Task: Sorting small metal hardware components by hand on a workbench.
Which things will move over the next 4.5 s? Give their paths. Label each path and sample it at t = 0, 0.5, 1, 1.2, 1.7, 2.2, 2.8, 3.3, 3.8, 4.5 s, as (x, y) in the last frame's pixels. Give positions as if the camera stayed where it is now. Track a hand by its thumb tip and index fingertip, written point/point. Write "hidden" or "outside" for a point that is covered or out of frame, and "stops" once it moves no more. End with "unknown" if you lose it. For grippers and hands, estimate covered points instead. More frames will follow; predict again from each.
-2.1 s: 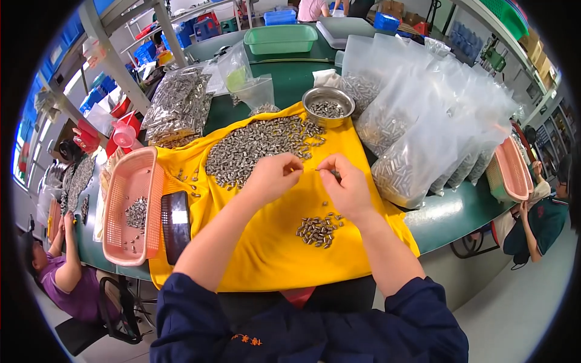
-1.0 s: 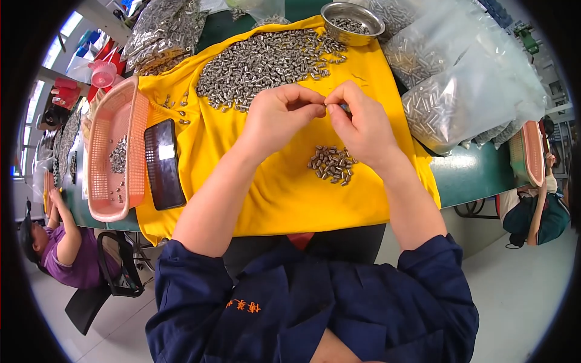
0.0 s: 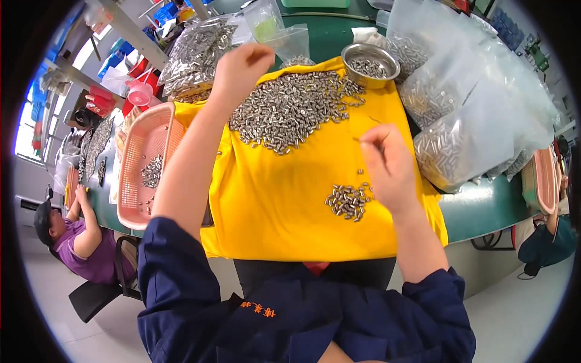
thin metal pin gauge tool: (358, 140) (359, 142) (355, 137) (354, 135) (348, 134) (351, 136) (338, 150) (338, 155) (338, 157) (341, 149)
left hand: (272, 60)/(272, 55) (282, 33)/(285, 30) (300, 140)/(301, 136) (300, 147)/(302, 143) (299, 129)/(303, 124) (324, 153)/(327, 146) (324, 152)/(328, 145) (326, 156)/(329, 148) (327, 160)/(331, 153) (323, 150)/(328, 145)
right hand: (369, 142)/(369, 138) (368, 146)/(366, 142) (368, 130)/(366, 126) (356, 138)/(355, 134) (353, 136)/(352, 132) (353, 139)/(350, 134) (344, 151)/(343, 147) (344, 156)/(343, 152) (343, 161)/(344, 157) (348, 151)/(347, 147)

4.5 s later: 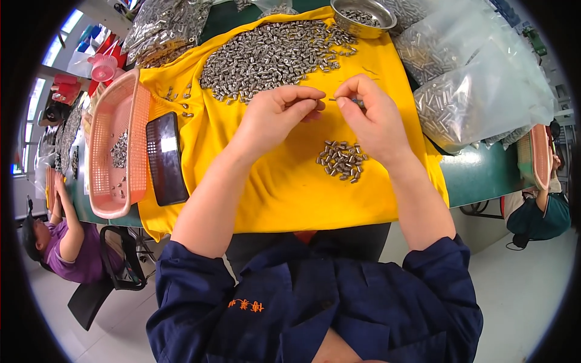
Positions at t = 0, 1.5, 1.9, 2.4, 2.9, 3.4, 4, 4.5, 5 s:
thin metal pin gauge tool: (333, 99) (351, 84) (348, 85) (341, 93) (335, 102) (342, 90) (338, 97) (354, 85) (356, 79)
small metal sleeve: hidden hidden hidden (326, 98) (331, 103) (314, 90) (331, 97) (326, 93) hidden
left hand: (311, 101)/(317, 95) (302, 89)/(306, 81) (303, 80)/(297, 79) (321, 99)/(321, 93) (324, 104)/(328, 97) (310, 97)/(314, 88) (318, 95)/(322, 91) (323, 103)/(325, 97) (304, 75)/(307, 71)
right hand: (342, 101)/(340, 96) (357, 85)/(354, 83) (353, 89)/(352, 85) (349, 93)/(348, 89) (342, 104)/(343, 101) (351, 94)/(350, 89) (345, 100)/(343, 96) (357, 88)/(356, 86) (363, 83)/(361, 78)

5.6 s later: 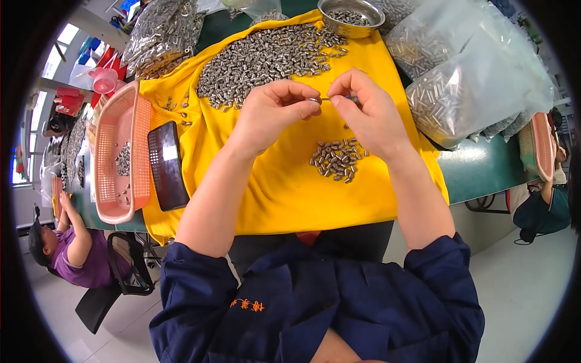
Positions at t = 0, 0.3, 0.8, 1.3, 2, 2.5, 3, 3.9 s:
thin metal pin gauge tool: (328, 98) (326, 102) (330, 99) (328, 98) (328, 101) (348, 79) (344, 82) (330, 101)
left hand: (312, 105)/(313, 95) (314, 107)/(316, 97) (311, 107)/(312, 102) (311, 100)/(316, 93) (316, 101)/(318, 97) (319, 96)/(323, 83) (306, 82)/(304, 80) (318, 103)/(322, 97)
right hand: (334, 100)/(335, 97) (333, 102)/(332, 100) (336, 99)/(334, 95) (336, 98)/(335, 94) (335, 102)/(335, 97) (356, 81)/(355, 76) (351, 85)/(349, 78) (336, 103)/(336, 100)

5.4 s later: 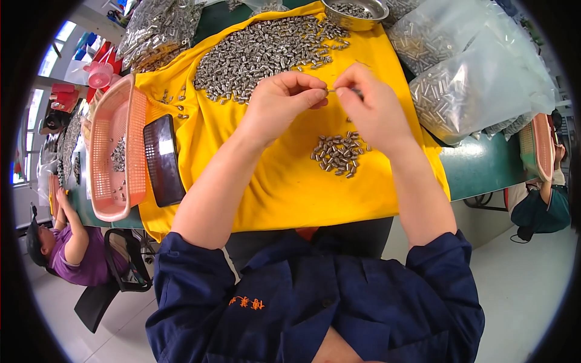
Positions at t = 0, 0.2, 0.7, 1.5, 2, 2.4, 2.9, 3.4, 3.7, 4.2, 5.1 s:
thin metal pin gauge tool: (333, 90) (361, 68) (348, 73) (334, 91) (329, 95) (337, 84) (333, 86) (332, 90) (333, 89) (335, 87) (327, 95)
left hand: (318, 90)/(320, 87) (327, 110)/(333, 101) (308, 69)/(305, 66) (319, 94)/(323, 86) (320, 99)/(323, 92) (305, 95)/(309, 84) (312, 85)/(319, 83) (322, 90)/(325, 87) (319, 87)/(324, 83) (317, 88)/(319, 82) (316, 94)/(317, 89)
right hand: (340, 91)/(340, 88) (369, 71)/(366, 66) (355, 77)/(353, 71) (340, 91)/(340, 88) (336, 99)/(337, 95) (346, 86)/(346, 82) (343, 87)/(341, 83) (340, 94)/(339, 90) (341, 93)/(340, 87) (347, 88)/(346, 85) (333, 97)/(332, 93)

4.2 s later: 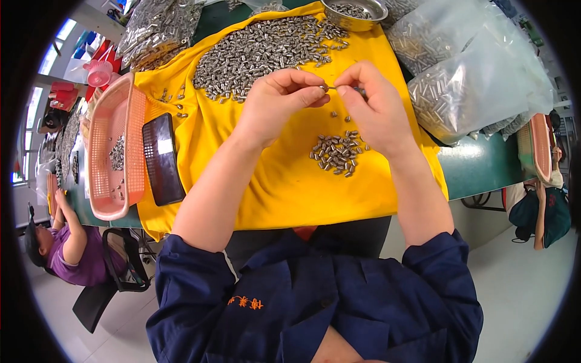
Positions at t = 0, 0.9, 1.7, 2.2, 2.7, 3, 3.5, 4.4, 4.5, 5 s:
thin metal pin gauge tool: (333, 87) (325, 95) (353, 67) (379, 78) (401, 90) (379, 76) (343, 56) (345, 62) (342, 62) (340, 71)
small pile of metal sleeves: (337, 152) (337, 152) (337, 152) (337, 152) (351, 154) (351, 146) (338, 154) stops
left hand: (315, 88)/(318, 81) (314, 94)/(315, 89) (333, 1)/outside (345, 43)/(354, 33) (353, 172)/(364, 151) (345, 176)/(354, 163) (287, 67)/(272, 40) (287, 85)/(288, 80) (294, 93)/(291, 89) (290, 95)/(287, 92)
right hand: (345, 88)/(344, 85) (331, 96)/(331, 93) (354, 76)/(353, 72) (395, 52)/(395, 51) (406, 95)/(404, 91) (376, 129)/(375, 122) (357, 60)/(349, 53) (354, 66)/(354, 59) (350, 68)/(351, 60) (345, 73)/(344, 67)

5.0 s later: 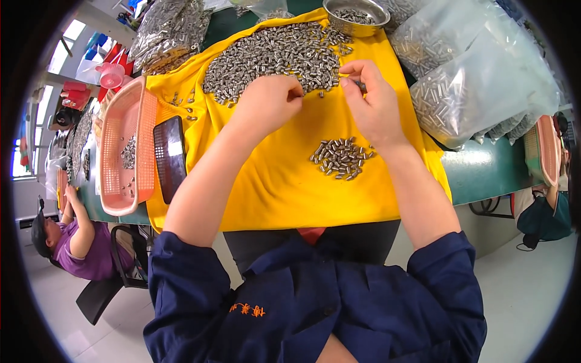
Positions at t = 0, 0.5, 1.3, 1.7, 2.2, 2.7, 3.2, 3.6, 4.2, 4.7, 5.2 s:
thin metal pin gauge tool: (341, 76) (327, 101) (325, 104) (329, 96) (328, 99) (331, 94) (343, 80) (335, 90) (331, 102) (326, 104) (333, 93)
small metal sleeve: hidden (318, 101) (324, 105) (308, 93) (323, 102) (317, 93) hidden hidden hidden hidden hidden
left hand: (295, 101)/(293, 98) (312, 103)/(318, 94) (317, 109)/(320, 101) (305, 98)/(312, 90) (311, 99)/(318, 93) (312, 96)/(317, 91) (316, 95)/(322, 91) (315, 103)/(317, 99) (318, 106)/(321, 100) (318, 110)/(320, 103) (311, 104)/(314, 98)
right hand: (346, 79)/(345, 73) (334, 100)/(333, 96) (333, 107)/(333, 103) (339, 96)/(338, 90) (336, 100)/(334, 96) (342, 93)/(339, 90) (349, 82)/(346, 79) (343, 90)/(341, 86) (337, 103)/(338, 100) (333, 107)/(334, 103) (341, 94)/(340, 89)

